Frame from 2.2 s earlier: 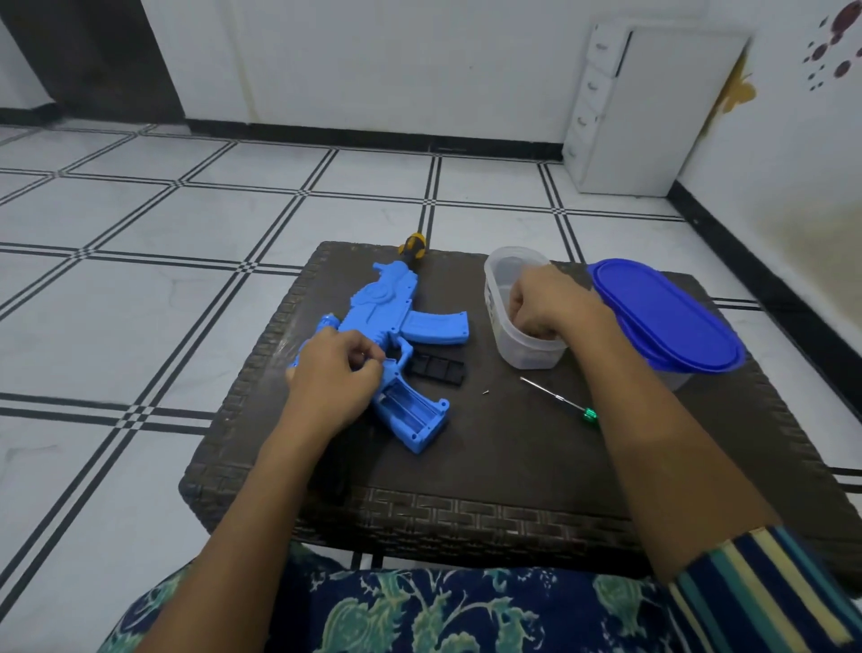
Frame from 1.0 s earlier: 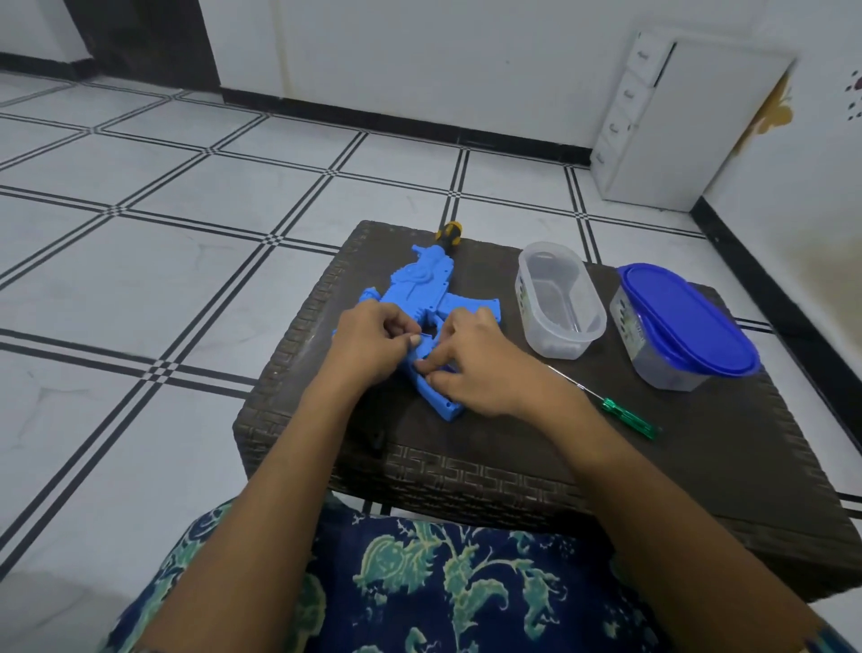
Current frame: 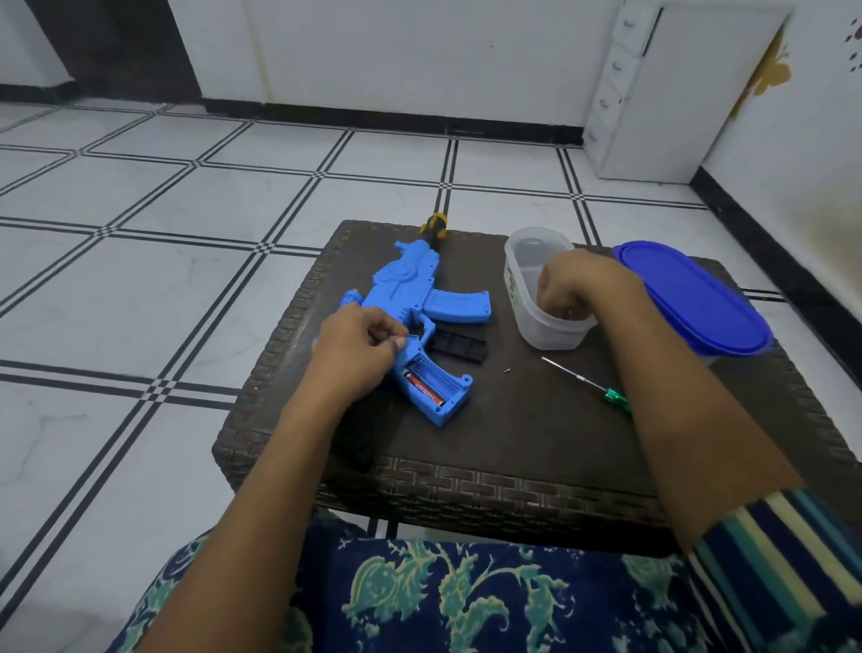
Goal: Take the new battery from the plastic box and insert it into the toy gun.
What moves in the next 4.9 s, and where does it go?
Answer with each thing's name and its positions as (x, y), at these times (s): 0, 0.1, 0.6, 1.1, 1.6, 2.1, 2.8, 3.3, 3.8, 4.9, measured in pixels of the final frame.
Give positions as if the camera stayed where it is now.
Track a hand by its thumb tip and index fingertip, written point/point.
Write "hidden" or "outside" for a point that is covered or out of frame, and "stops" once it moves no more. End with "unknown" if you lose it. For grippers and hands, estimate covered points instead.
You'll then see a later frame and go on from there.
white and blue battery: hidden hidden hidden (449, 383) (428, 380) stops
black battery cover: (458, 346) (458, 346) (458, 346) (458, 346) (458, 346) (458, 346) (458, 346) (464, 358) (473, 374) (433, 385)
left hand: (398, 335)/(404, 336) (398, 336)/(403, 335) (399, 336)/(405, 337) (400, 337)/(406, 337) (402, 336)/(405, 339) (400, 337)/(404, 337) (403, 327)/(410, 335) (425, 331)/(430, 311) (473, 364)/(478, 365) (412, 362)/(391, 363)
right hand: (552, 309)/(549, 307) (551, 306)/(549, 312) (553, 305)/(538, 310) (455, 377)/(461, 361) (446, 393)/(441, 385) (434, 369)/(446, 369) (565, 374)/(567, 370) (469, 322)/(475, 326) (468, 344)/(456, 327) (439, 399)/(457, 400)

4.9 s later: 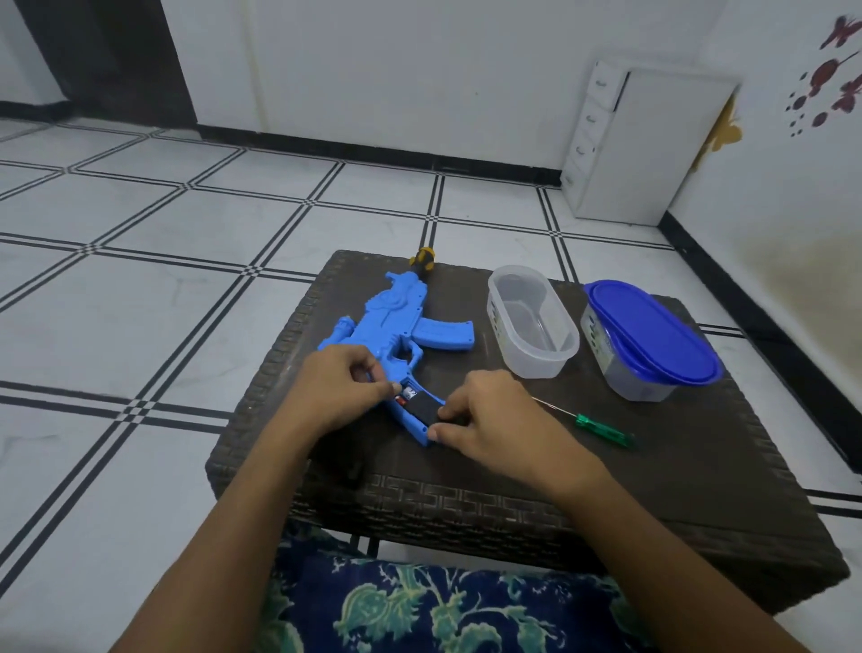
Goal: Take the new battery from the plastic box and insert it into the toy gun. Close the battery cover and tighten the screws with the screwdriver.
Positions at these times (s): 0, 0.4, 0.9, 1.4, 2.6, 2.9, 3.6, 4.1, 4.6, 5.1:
blue oval lid: (653, 330) (653, 330) (653, 330) (639, 322) (529, 306) stops
left hand: (401, 385)/(382, 387) (411, 390)/(382, 391) (414, 381)/(379, 391) (514, 356)/(507, 358) (534, 314)/(516, 347) (528, 322)/(510, 340) (493, 273)/(477, 275) (446, 363)/(448, 366) (429, 387)/(427, 386) (427, 387)/(427, 387)
right hand: (426, 420)/(443, 422) (449, 427)/(426, 401) (448, 421)/(442, 383) (631, 370)/(654, 355) (576, 314)/(575, 328) (566, 322)/(580, 328) (545, 273)/(554, 278) (497, 388)/(497, 392) (489, 401)/(490, 388) (459, 412)/(445, 412)

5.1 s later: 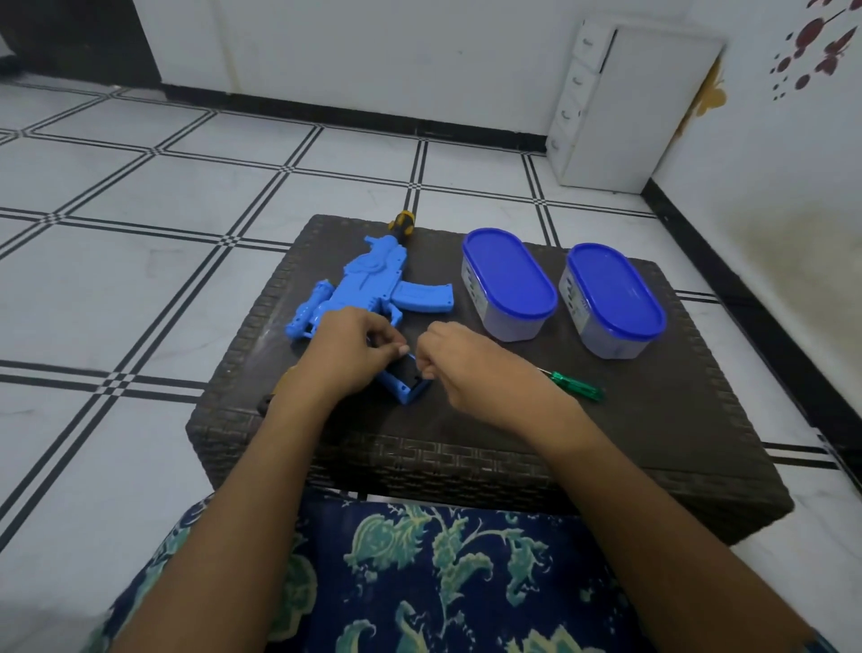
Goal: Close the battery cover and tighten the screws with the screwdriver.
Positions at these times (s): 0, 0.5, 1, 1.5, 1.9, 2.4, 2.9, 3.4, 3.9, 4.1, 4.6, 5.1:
green-handled screwdriver: (554, 377) (554, 377) (554, 377) (554, 377) (554, 377) (554, 377) (554, 377) (554, 377) (548, 379) (506, 331) (464, 315) (443, 313)
right hand: (437, 370)/(423, 369) (432, 372)/(404, 358) (412, 384)/(420, 370) (418, 368)/(420, 360) (402, 373)/(415, 373) (413, 367)/(413, 369) (409, 383)/(414, 375) (411, 359)/(436, 357) (556, 384)/(548, 375) (505, 346)/(502, 313) (471, 292)/(473, 258) (441, 292)/(448, 249)

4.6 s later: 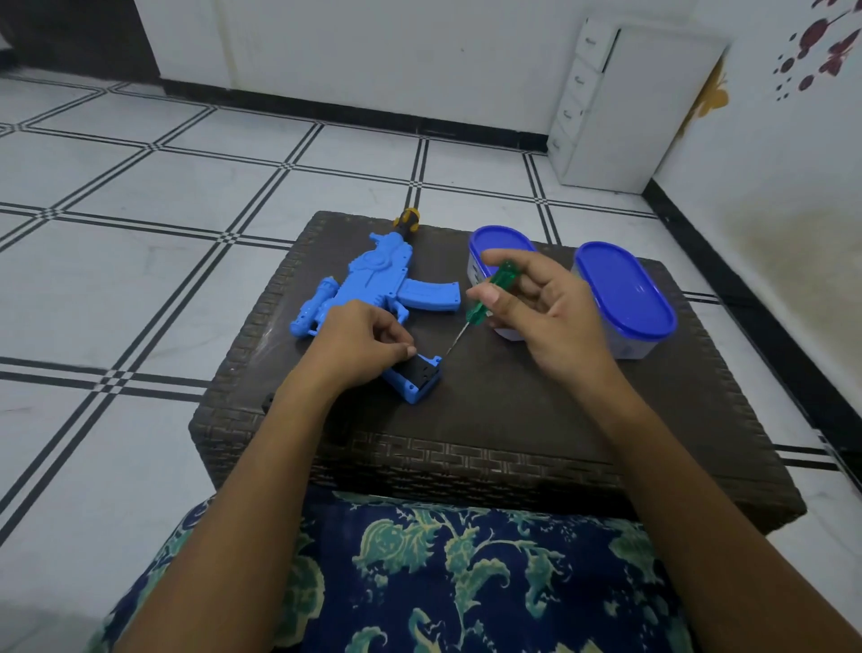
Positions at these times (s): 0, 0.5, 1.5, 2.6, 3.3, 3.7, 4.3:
green-handled screwdriver: (475, 314) (454, 311) (449, 315) (482, 306) (466, 372) (472, 377) hidden
clear oval plastic box: (505, 285) (505, 285) (505, 285) (505, 285) (505, 285) (520, 286) (536, 309)
blue oval lid: (505, 260) (505, 260) (505, 260) (505, 260) (505, 260) (523, 269) (539, 291)
left hand: (415, 347)/(415, 346) (417, 352)/(412, 349) (421, 355)/(410, 347) (438, 337)/(431, 334) (457, 341)/(454, 341) (523, 288)/(504, 275) (491, 351)/(486, 354)
right hand: (483, 289)/(485, 255) (453, 290)/(460, 246) (448, 288)/(445, 243) (486, 312)/(508, 323) (469, 349)/(480, 349) (540, 284)/(544, 290) (573, 305)/(571, 332)

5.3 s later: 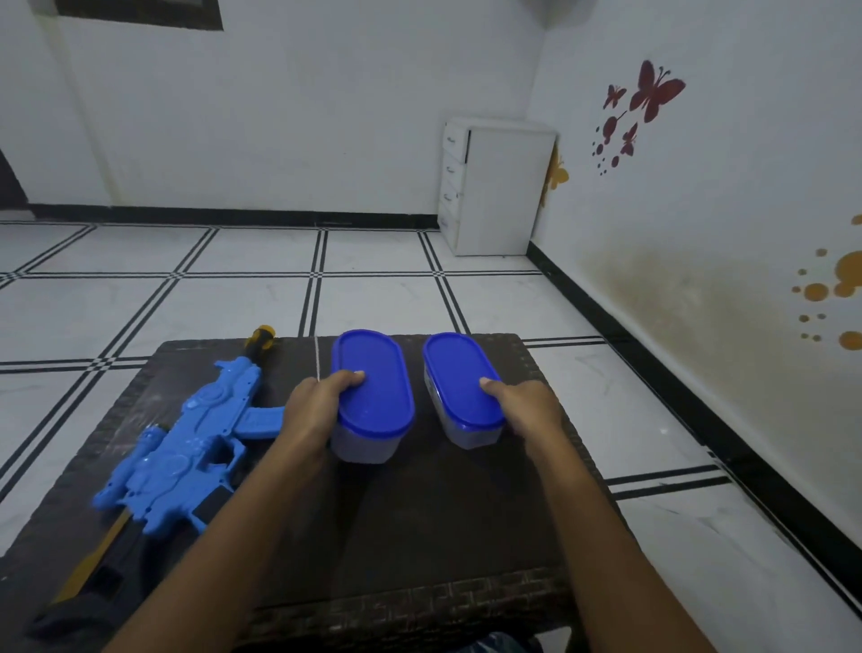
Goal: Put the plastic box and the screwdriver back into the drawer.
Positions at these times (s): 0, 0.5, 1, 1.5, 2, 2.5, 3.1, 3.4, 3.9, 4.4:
green-handled screwdriver: (318, 376) (221, 252) (60, 47) outside outside outside outside outside (364, 29) (417, 85)
clear oval plastic box: (369, 401) (350, 307) (160, 71) outside outside outside outside (289, 3) (372, 33) (419, 89)
blue oval lid: (372, 381) (351, 293) (156, 48) outside outside outside outside (289, 0) (372, 31) (419, 87)
clear oval plastic box with blue lid: (463, 390) (429, 324) (331, 60) outside outside outside outside outside (386, 32) (426, 88)
left hand: (364, 370)/(350, 386) (344, 284)/(342, 294) (130, 19)/(135, 61) outside outside outside outside outside/(291, 4) (371, 20)/(372, 35) (418, 79)/(418, 88)
right hand: (482, 373)/(498, 398) (455, 310)/(451, 326) (373, 76)/(377, 93) outside outside outside outside outside/(312, 11) (392, 28)/(392, 41) (434, 84)/(434, 94)

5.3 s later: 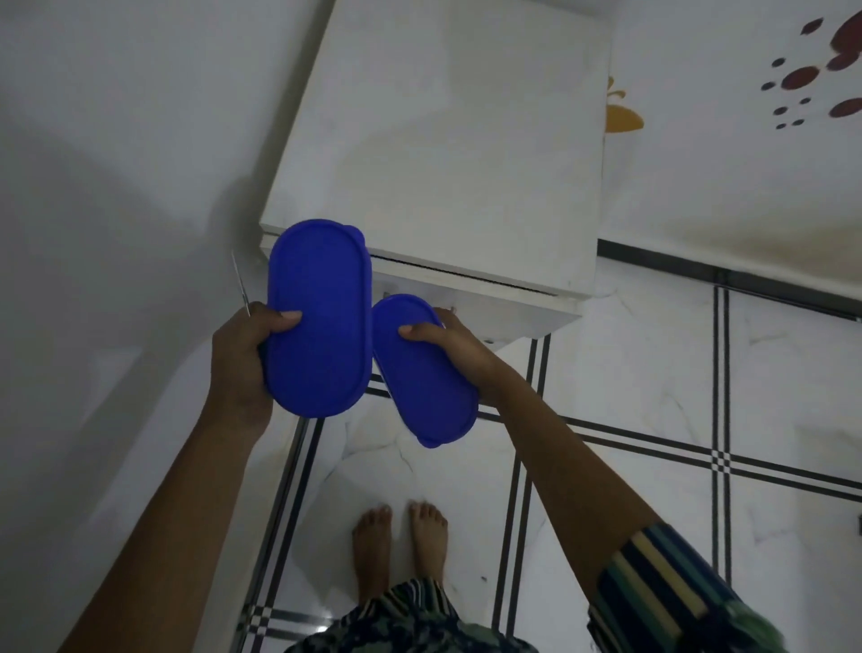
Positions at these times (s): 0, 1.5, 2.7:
green-handled screwdriver: (248, 310) (327, 312) hidden
clear oval plastic box: (319, 322) (394, 343) hidden
blue oval lid: (318, 318) (395, 339) hidden
clear oval plastic box with blue lid: (424, 370) (467, 355) hidden
white drawer with metal handle: (415, 287) (390, 435) (413, 296)
left hand: (298, 316)/(299, 311) (341, 309)/(346, 338) (389, 285)/(370, 233)
right hand: (394, 333)/(408, 320) (488, 350)/(490, 345) (427, 291)/(466, 243)

